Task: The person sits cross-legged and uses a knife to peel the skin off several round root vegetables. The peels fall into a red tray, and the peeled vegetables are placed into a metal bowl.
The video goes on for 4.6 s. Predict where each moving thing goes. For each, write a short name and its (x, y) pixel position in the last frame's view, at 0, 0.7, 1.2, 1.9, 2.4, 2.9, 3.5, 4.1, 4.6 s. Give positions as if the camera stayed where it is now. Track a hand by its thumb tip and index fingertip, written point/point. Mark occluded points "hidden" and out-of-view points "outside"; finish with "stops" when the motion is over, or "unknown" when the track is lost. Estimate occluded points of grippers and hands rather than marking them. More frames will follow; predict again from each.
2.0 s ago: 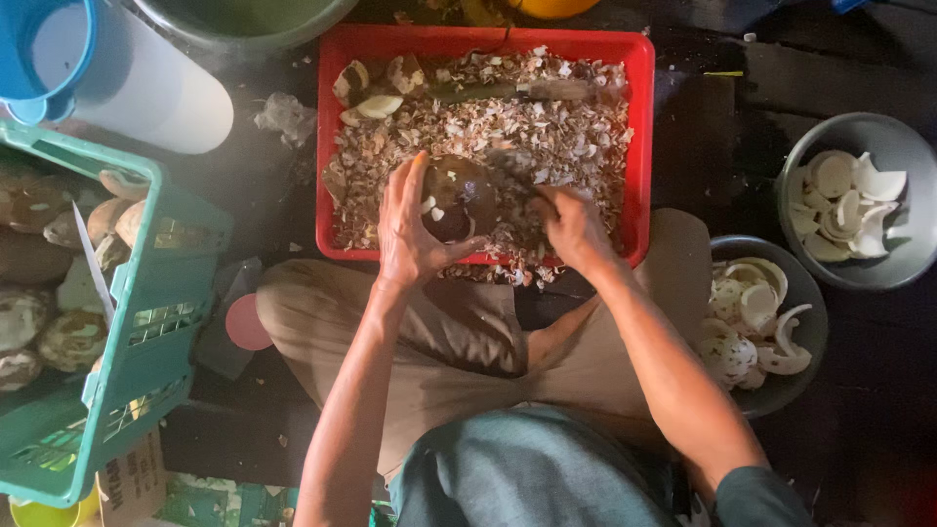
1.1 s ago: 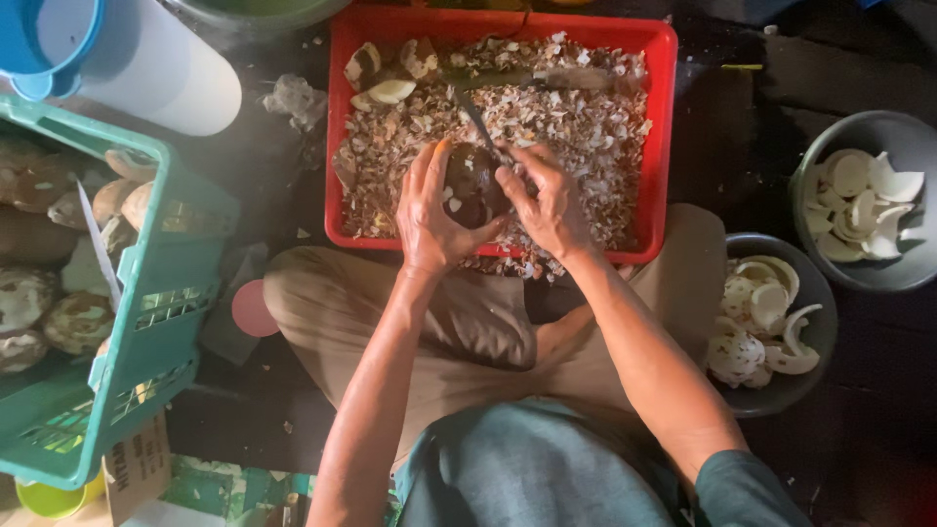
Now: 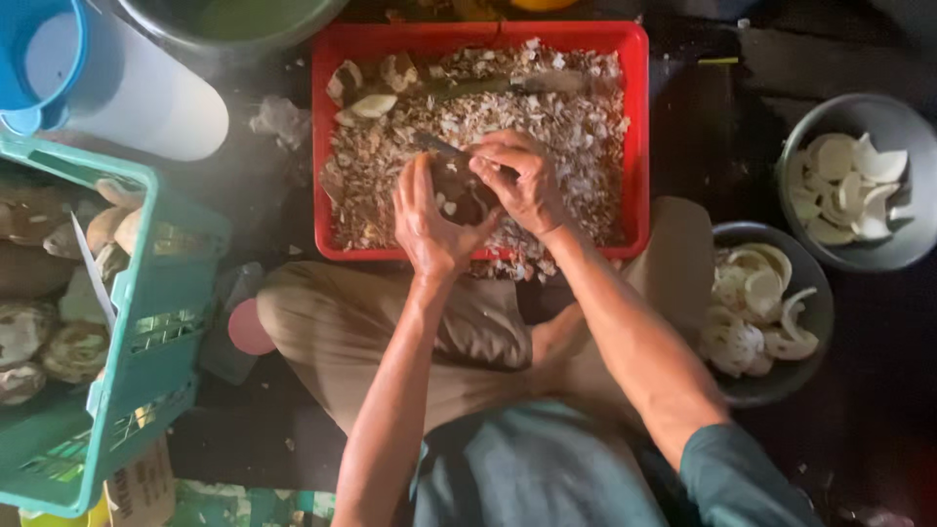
round brown vegetable with white flesh: (458, 190) (452, 184) (453, 190) (461, 191) (447, 203) (439, 209) (446, 186) (457, 190) (445, 183)
small dark peeling knife: (448, 151) (464, 153) (486, 162) (510, 172) (410, 182) (399, 196) (435, 170) (469, 146) (435, 147)
left hand: (492, 197)/(417, 144) (490, 204)/(420, 147) (487, 204)/(420, 148) (485, 221)/(429, 144) (481, 201)/(438, 135) (480, 200)/(433, 134) (486, 213)/(439, 150) (480, 214)/(433, 132) (479, 216)/(437, 150)
right hand: (458, 169)/(460, 168) (473, 165)/(468, 160) (474, 173)/(472, 175) (501, 169)/(492, 161) (454, 191)/(451, 178) (443, 196)/(437, 177) (462, 179)/(459, 170) (492, 164)/(488, 152) (457, 169)/(456, 162)

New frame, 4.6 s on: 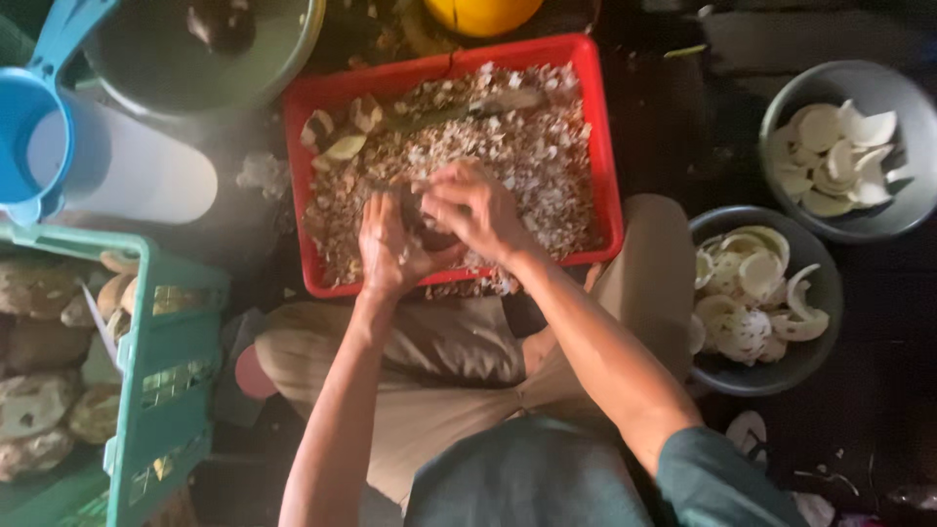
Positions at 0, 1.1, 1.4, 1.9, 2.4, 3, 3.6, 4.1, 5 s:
small dark peeling knife: (410, 187) (432, 178) (400, 200) (400, 192) (402, 193) (444, 182) hidden hidden hidden
left hand: (461, 244)/(414, 189) (462, 250)/(411, 179) (463, 245)/(401, 175) (462, 247)/(413, 180) (460, 238)/(405, 204) (468, 250)/(401, 177) (442, 222)/(386, 176) (473, 230)/(386, 180) (468, 226)/(396, 179)
right hand: (432, 205)/(433, 198) (453, 197)/(443, 192) (435, 200)/(429, 193) (430, 195)/(424, 185) (438, 205)/(437, 196) (460, 198)/(455, 194) (435, 214)/(435, 214) (461, 192)/(455, 188) (442, 195)/(440, 189)

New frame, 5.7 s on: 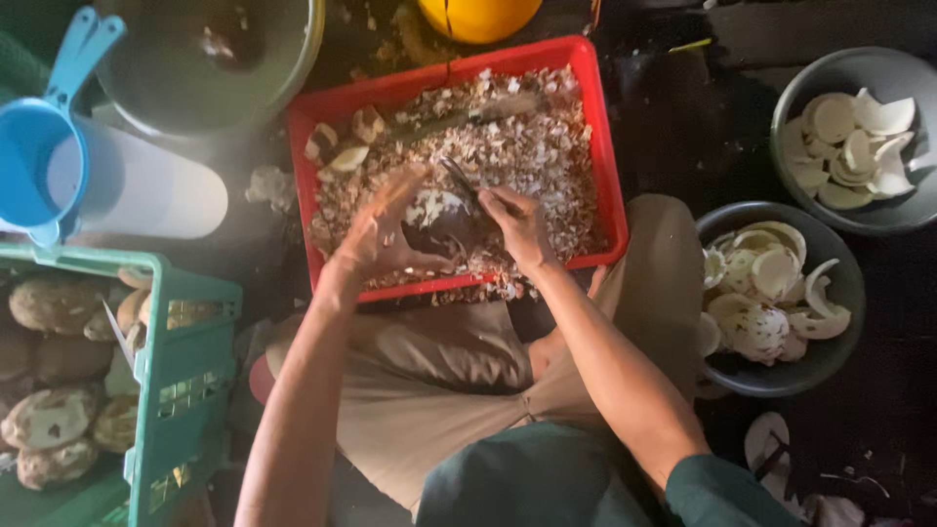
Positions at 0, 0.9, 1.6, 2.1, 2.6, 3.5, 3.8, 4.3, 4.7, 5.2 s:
small dark peeling knife: (463, 183) (408, 183) (465, 186) (498, 187) (496, 189) (491, 185) (465, 198) (434, 198) (407, 197) (402, 205)
left hand: (449, 266)/(432, 159) (465, 235)/(398, 178) (469, 246)/(405, 175) (469, 238)/(384, 201) (419, 256)/(409, 174) (464, 245)/(387, 169) (478, 241)/(409, 180) (476, 230)/(410, 179) (474, 220)/(405, 181) (454, 210)/(399, 175)
right hand: (485, 195)/(478, 195) (427, 195)/(422, 187) (485, 203)/(482, 201) (516, 201)/(513, 205) (519, 198)/(511, 199) (518, 203)/(509, 201) (486, 209)/(481, 207) (431, 189)/(428, 185) (430, 215)/(427, 202) (428, 218)/(424, 203)

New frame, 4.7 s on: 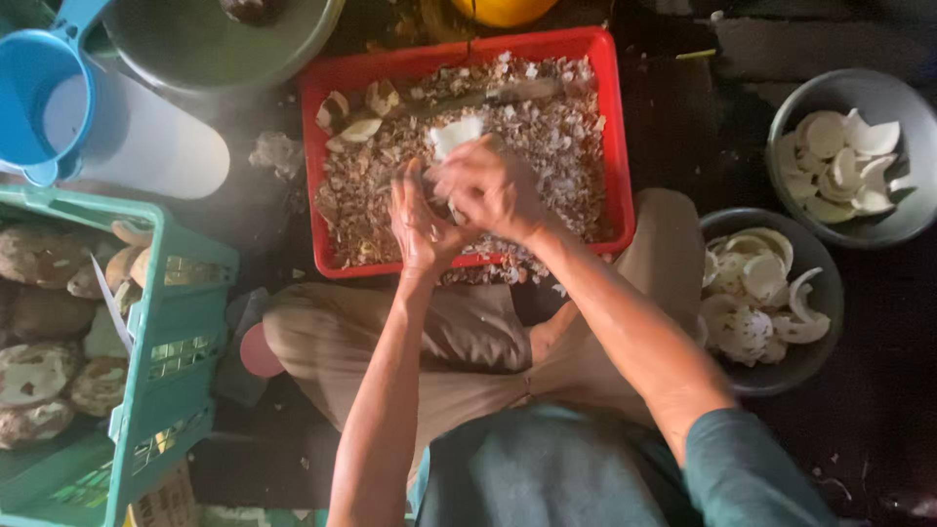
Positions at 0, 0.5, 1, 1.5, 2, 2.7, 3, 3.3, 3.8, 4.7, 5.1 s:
small dark peeling knife: (416, 177) (410, 184) (427, 179) (452, 163) (451, 157) (454, 151) (440, 162) (419, 173) (436, 168) (465, 161) (456, 163)
left hand: (479, 205)/(413, 162) (460, 194)/(407, 155) (475, 213)/(427, 175) (483, 220)/(426, 165) (482, 215)/(425, 160) (478, 214)/(434, 152) (474, 210)/(439, 159) (476, 212)/(440, 164) (459, 215)/(418, 161) (463, 246)/(451, 166) (477, 220)/(423, 165)
right hand: (437, 196)/(435, 184) (436, 199)/(433, 184) (444, 191)/(442, 181) (463, 177)/(460, 177) (476, 182)/(470, 173) (462, 174)/(458, 170) (458, 179)/(455, 173) (460, 187)/(452, 185) (480, 187)/(473, 190) (490, 184)/(484, 178) (445, 195)/(445, 192)

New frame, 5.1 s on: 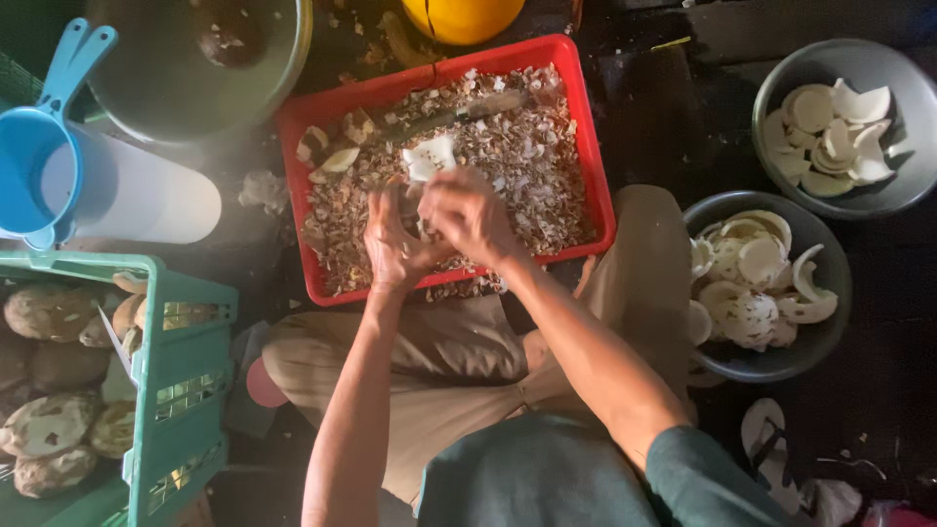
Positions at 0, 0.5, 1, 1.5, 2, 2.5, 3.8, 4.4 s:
small dark peeling knife: (435, 179) (421, 184) (421, 178) (434, 177) (429, 179) (442, 189) hidden (393, 209)
left hand: (462, 233)/(404, 184) (461, 233)/(399, 183) (465, 233)/(407, 187) (466, 224)/(408, 176) (460, 232)/(404, 178) (447, 264)/(397, 174) (459, 231)/(423, 199) (457, 226)/(416, 182)
right hand: (425, 212)/(425, 209) (434, 200)/(429, 190) (434, 200)/(435, 198) (445, 195)/(446, 192) (450, 202)/(445, 191) (463, 211)/(456, 204) (433, 209)/(431, 208) (433, 218)/(430, 209)

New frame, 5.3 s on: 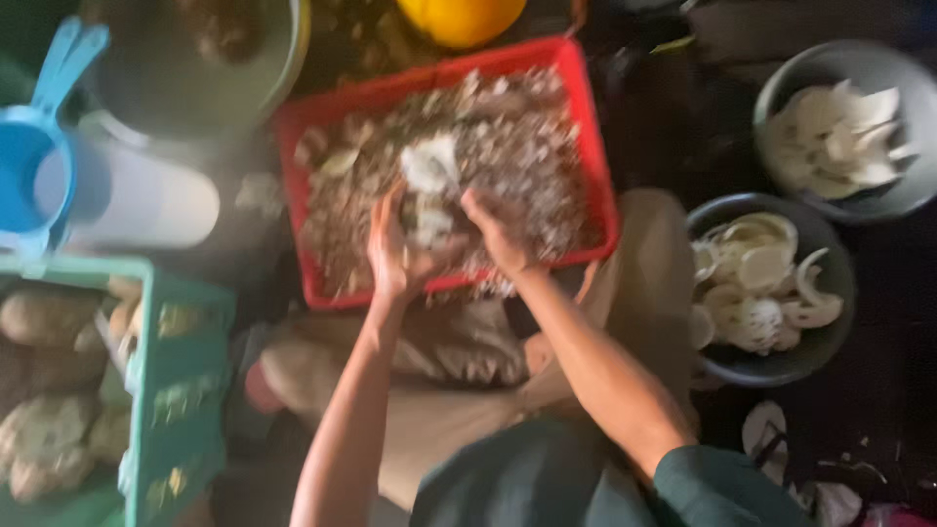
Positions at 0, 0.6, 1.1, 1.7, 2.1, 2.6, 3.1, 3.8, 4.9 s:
small dark peeling knife: (451, 186) (470, 172) (406, 177) (379, 222) (453, 180) (400, 191) (419, 179) (407, 191) (468, 179)
left hand: (462, 242)/(409, 182) (454, 241)/(398, 186) (446, 234)/(408, 188) (451, 241)/(430, 205) (453, 261)/(390, 186) (456, 233)/(410, 187) (451, 229)/(396, 182) (448, 233)/(402, 192) (465, 267)/(420, 192)
right hand: (465, 197)/(460, 198) (486, 196)/(480, 192) (424, 195)/(424, 197) (410, 211)/(410, 213) (475, 202)/(467, 195) (428, 210)/(426, 203) (433, 200)/(427, 191) (428, 208)/(424, 200) (484, 202)/(478, 200)

